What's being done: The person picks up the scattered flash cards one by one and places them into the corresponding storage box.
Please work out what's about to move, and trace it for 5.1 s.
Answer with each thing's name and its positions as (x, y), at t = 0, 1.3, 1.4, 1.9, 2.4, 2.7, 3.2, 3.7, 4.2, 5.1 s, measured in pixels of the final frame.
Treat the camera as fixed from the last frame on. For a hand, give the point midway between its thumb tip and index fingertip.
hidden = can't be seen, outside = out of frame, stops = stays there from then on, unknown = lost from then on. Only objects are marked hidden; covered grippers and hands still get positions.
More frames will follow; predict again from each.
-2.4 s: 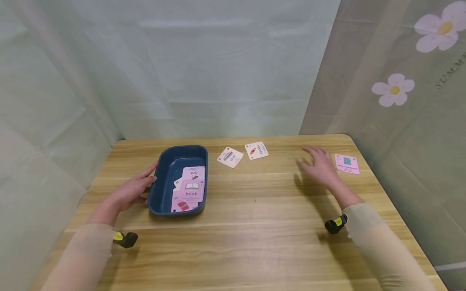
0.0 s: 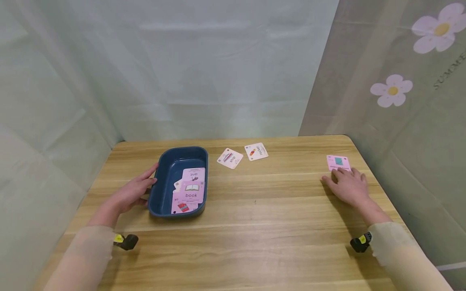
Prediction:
pink exercise book flash card: (339, 164) (310, 167) (309, 167) (301, 169) (292, 171) (285, 174) (280, 176) (271, 179) stops
right hand: (321, 173) (296, 181) unknown

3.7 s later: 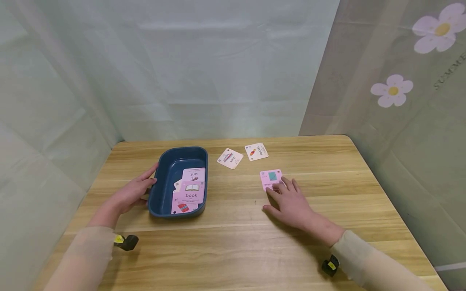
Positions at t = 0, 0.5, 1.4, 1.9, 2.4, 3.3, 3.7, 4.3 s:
right hand: (258, 199) (260, 195) (277, 179) (275, 177) stops

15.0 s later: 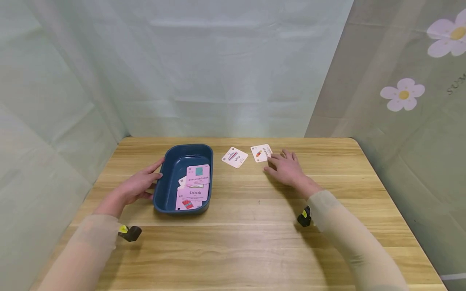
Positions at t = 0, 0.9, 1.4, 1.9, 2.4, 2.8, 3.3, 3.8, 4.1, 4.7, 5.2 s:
white rocket flash card: (262, 153) (267, 160) (269, 165) (269, 168) (269, 175) (269, 182) stops
right hand: (258, 163) (263, 172) (266, 178) (268, 182) (271, 186) (274, 188) (276, 183) (271, 186) stops

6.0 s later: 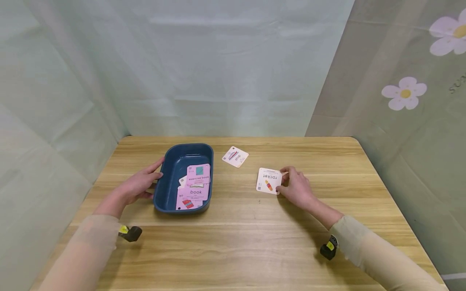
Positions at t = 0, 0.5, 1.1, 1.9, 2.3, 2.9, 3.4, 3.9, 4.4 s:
white rocket flash card: (269, 181) (270, 179) (270, 179) (271, 178) (270, 173) (265, 166) (256, 163) (250, 160) hidden
right hand: (272, 180) (272, 176) (273, 175) (275, 174) (276, 169) (271, 162) (263, 159) (257, 155) unknown

